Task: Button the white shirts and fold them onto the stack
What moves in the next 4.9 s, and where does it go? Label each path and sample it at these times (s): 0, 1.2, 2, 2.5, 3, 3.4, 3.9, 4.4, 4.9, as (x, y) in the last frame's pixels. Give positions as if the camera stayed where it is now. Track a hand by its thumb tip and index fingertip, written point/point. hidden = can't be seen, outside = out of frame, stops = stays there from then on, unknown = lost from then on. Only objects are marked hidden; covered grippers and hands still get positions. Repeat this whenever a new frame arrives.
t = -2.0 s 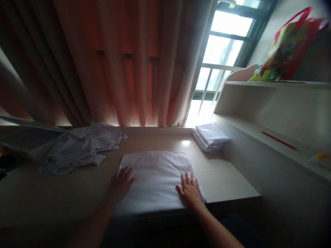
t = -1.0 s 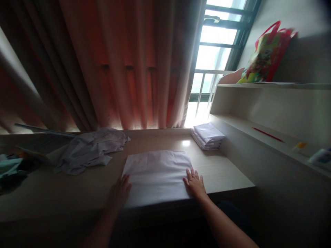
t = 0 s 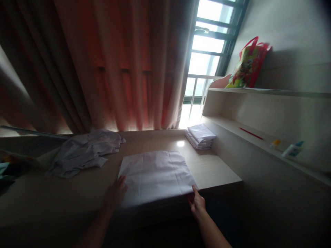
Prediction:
white shirt: (155, 178) (152, 178) (156, 179) (155, 181) (150, 187) (159, 180) (162, 180) (166, 184) (164, 187)
left hand: (124, 187)/(125, 179) (121, 184)/(121, 175) (119, 183)/(119, 181) (116, 186)/(117, 188) unknown

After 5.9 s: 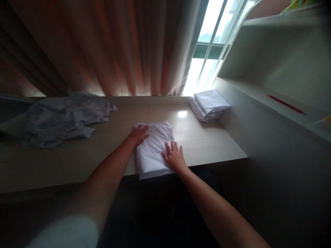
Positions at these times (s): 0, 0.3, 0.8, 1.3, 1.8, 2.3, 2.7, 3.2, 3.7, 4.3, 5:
white shirt: (155, 150) (156, 148) (156, 147) (156, 142) (156, 142) (153, 147) (151, 157) (152, 158) (152, 156) (153, 156) (152, 159)
left hand: (149, 135)/(149, 128) (157, 152)/(157, 144) (155, 162)/(156, 151) (155, 153)/(156, 145) (154, 159)/(152, 147) (151, 168)/(149, 155) (139, 153)/(141, 148) (141, 141)/(139, 133) (140, 141)/(139, 133) (125, 171)/(140, 157) (131, 174)/(141, 163)

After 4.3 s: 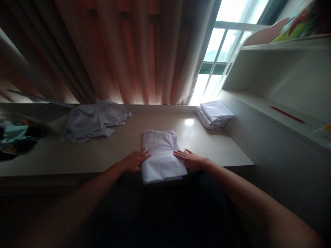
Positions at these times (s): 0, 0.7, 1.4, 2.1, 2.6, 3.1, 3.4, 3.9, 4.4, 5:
white shirt: (162, 156) (161, 159) (160, 145) (159, 144) (159, 148) (159, 144) (159, 144) (158, 149) (159, 155) (163, 169)
left hand: (137, 167)/(151, 156) (143, 170)/(152, 162) (146, 139)/(146, 148) (152, 138)/(153, 131) (156, 144)/(155, 138) (156, 141)/(156, 135) (156, 141)/(156, 135) (156, 145)/(155, 139) (155, 152)/(155, 145) (158, 161)/(161, 153)
right hand: (187, 167)/(174, 155) (182, 168)/(172, 161) (175, 136)/(175, 145) (164, 138)/(166, 132) (159, 146)/(164, 139) unknown

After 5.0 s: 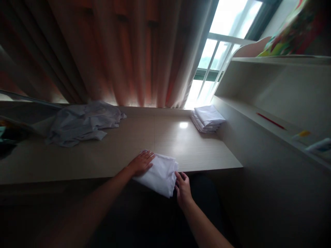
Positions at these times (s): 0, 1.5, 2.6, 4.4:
white shirt: (158, 174) hidden (207, 109) (209, 110)
white shirt: (82, 125) (82, 125) (82, 125) (150, 161)
left hand: (153, 165)/(155, 157) (137, 147)/(134, 144) (137, 149)/(135, 144) (195, 181)/(201, 169)

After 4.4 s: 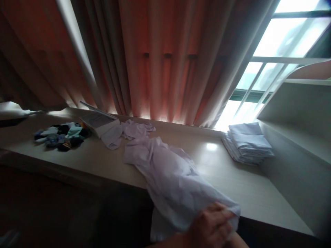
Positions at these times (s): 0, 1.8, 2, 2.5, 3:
white shirt: (178, 185) (176, 197) (177, 200) (186, 210) (201, 213)

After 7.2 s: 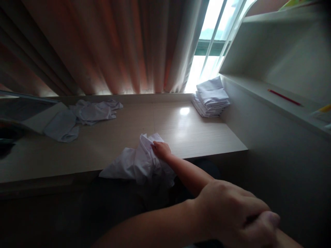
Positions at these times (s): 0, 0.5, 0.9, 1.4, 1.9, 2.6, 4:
white shirt: (144, 165) (144, 166) (146, 167) (149, 169) (148, 163) (139, 175) (149, 162)
left hand: (282, 234)/(274, 230) (253, 226)/(252, 208) unknown

